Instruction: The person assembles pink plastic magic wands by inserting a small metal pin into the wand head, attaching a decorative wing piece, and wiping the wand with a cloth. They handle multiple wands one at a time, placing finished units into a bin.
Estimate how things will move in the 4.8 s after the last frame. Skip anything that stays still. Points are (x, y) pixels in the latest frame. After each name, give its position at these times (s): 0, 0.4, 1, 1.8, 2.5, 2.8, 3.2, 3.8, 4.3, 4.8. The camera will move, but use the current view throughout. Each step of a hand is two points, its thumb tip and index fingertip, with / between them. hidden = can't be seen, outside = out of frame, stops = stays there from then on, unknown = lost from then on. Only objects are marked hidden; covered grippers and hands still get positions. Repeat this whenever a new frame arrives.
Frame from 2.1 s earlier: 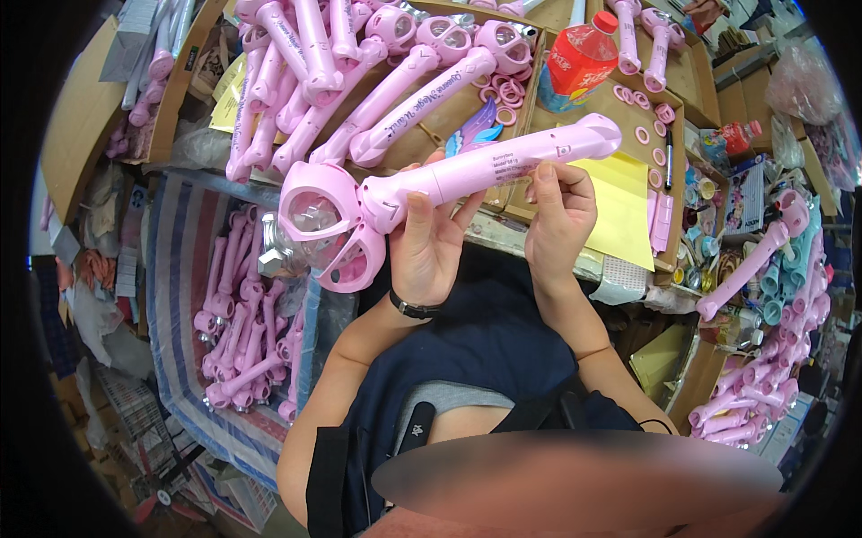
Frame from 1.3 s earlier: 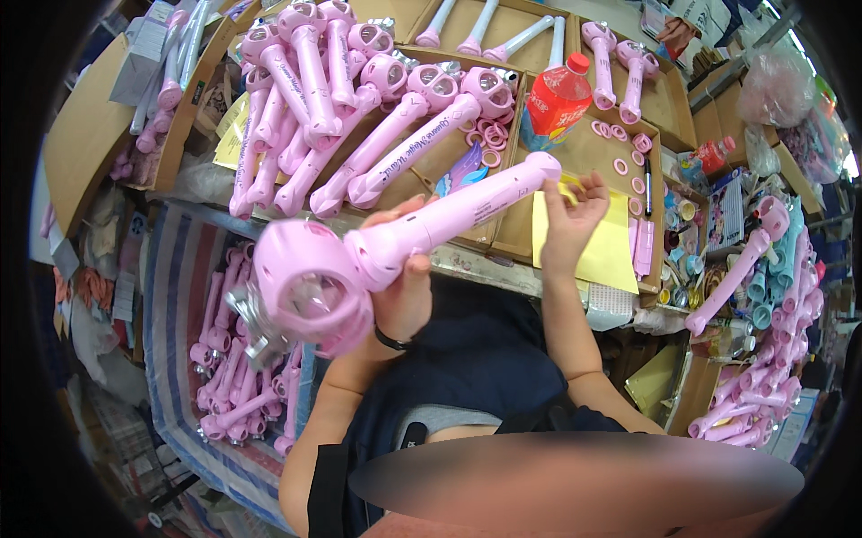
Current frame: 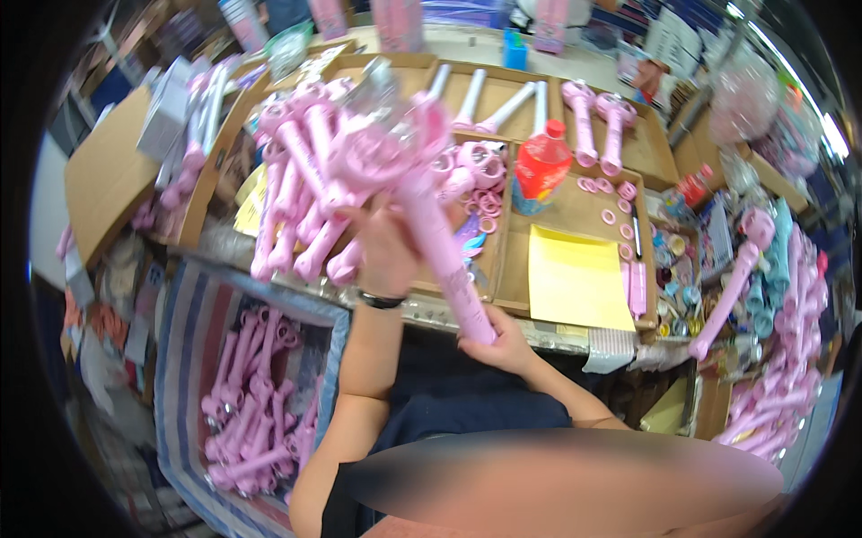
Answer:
pink plastic magic wand: (424, 215) (564, 148) (642, 136) stops
left hand: (362, 203)/(429, 179) (411, 221)/(428, 212) (356, 357)/(361, 354) (519, 257)/(515, 251) (533, 281)/(529, 253) (532, 283)/(532, 236) (534, 284)/(530, 237) (536, 284)/(530, 237) (536, 284)/(529, 238) (538, 251)/(530, 235)
right hand: (459, 345)/(462, 313) (567, 282)/(553, 265) (627, 149)/(629, 155) (590, 233)/(590, 221) (543, 240)/(553, 223) (551, 239)/(552, 225) (553, 240)/(551, 228) (547, 238)/(553, 221) (549, 237)/(550, 236) (608, 213)/(602, 207)

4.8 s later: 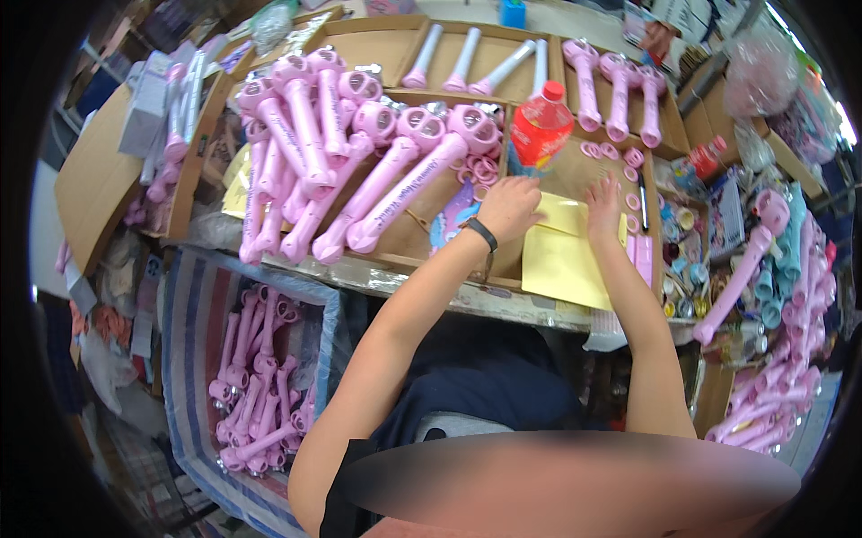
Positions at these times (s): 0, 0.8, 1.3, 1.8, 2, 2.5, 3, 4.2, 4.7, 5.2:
pink plastic magic wand: (420, 175) (344, 199) (393, 277) (390, 284) (389, 287) (391, 287) (392, 287) (386, 156) (380, 198) (424, 181)
clear label with black text: hidden hidden (545, 217) (455, 248) (454, 250) (452, 247) (451, 247) (409, 236) (424, 272) (558, 145)
left hand: (537, 221)/(529, 204) (350, 189)/(354, 159) (398, 304)/(380, 250) unknown
right hand: (614, 181)/(607, 173) (595, 171)/(610, 156) (572, 214)/(575, 200) (484, 238)/(485, 226) (483, 239)/(484, 226) (481, 237)/(482, 225) (478, 237)/(481, 226) (424, 303)/(424, 262) (442, 356)/(410, 324) (438, 325)/(436, 287)

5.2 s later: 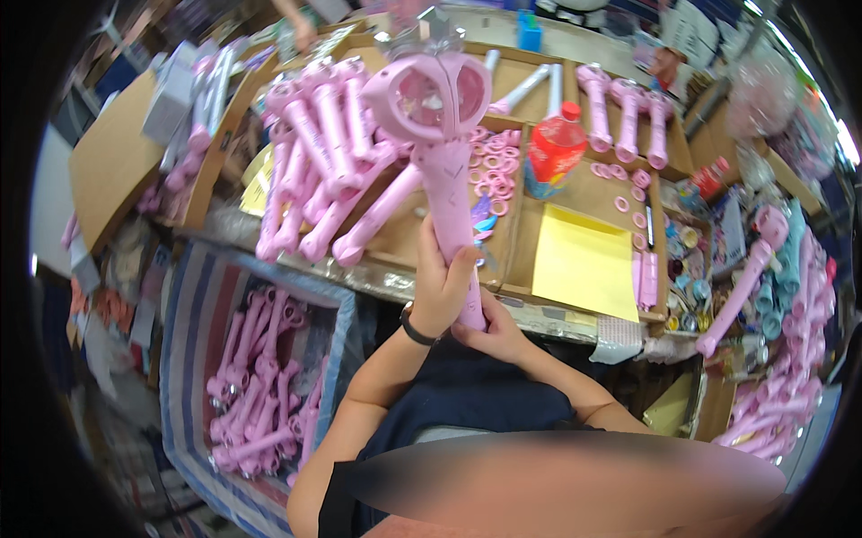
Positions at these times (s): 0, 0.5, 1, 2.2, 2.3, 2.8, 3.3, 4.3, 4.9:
pink plastic magic wand: (448, 188) (638, 88) (617, 99) (621, 107) stops
yellow sticker sheet: (585, 262) (585, 262) (585, 262) (327, 283) (301, 299) (225, 330) (219, 339) (177, 228) (233, 189)
clear label with black text: (574, 161) (639, 102) hidden hidden hidden hidden hidden hidden hidden
left hand: (468, 244)/(449, 210) (473, 347)/(474, 325) (439, 357)/(431, 340) (348, 332)/(354, 297) (312, 351)/(307, 318) (279, 382)/(278, 358) (280, 383)/(274, 365) (165, 240)/(171, 226) (228, 197)/(232, 188)
right hand: (454, 329)/(453, 292) (626, 123)/(623, 134) (613, 115)/(619, 120) (327, 282)/(300, 283) (318, 309)/(291, 311) (279, 307)/(276, 300) (275, 348)/(267, 329) (278, 251)/(262, 245) (262, 251)/(248, 225)

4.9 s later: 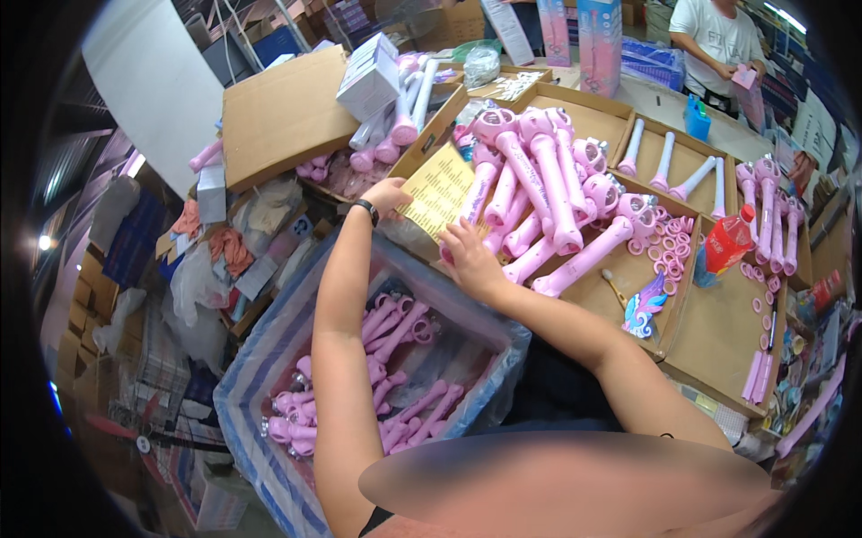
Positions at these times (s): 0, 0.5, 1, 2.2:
yellow sticker sheet: (439, 192) (445, 196) (442, 192) (494, 194)
left hand: (414, 197)/(418, 191) (415, 210)/(388, 207) (427, 214)/(431, 207) (448, 430)/(433, 412)
right hand: (443, 262)/(442, 233) (440, 263)/(440, 233) (439, 257)/(440, 228) (536, 367)/(542, 354)

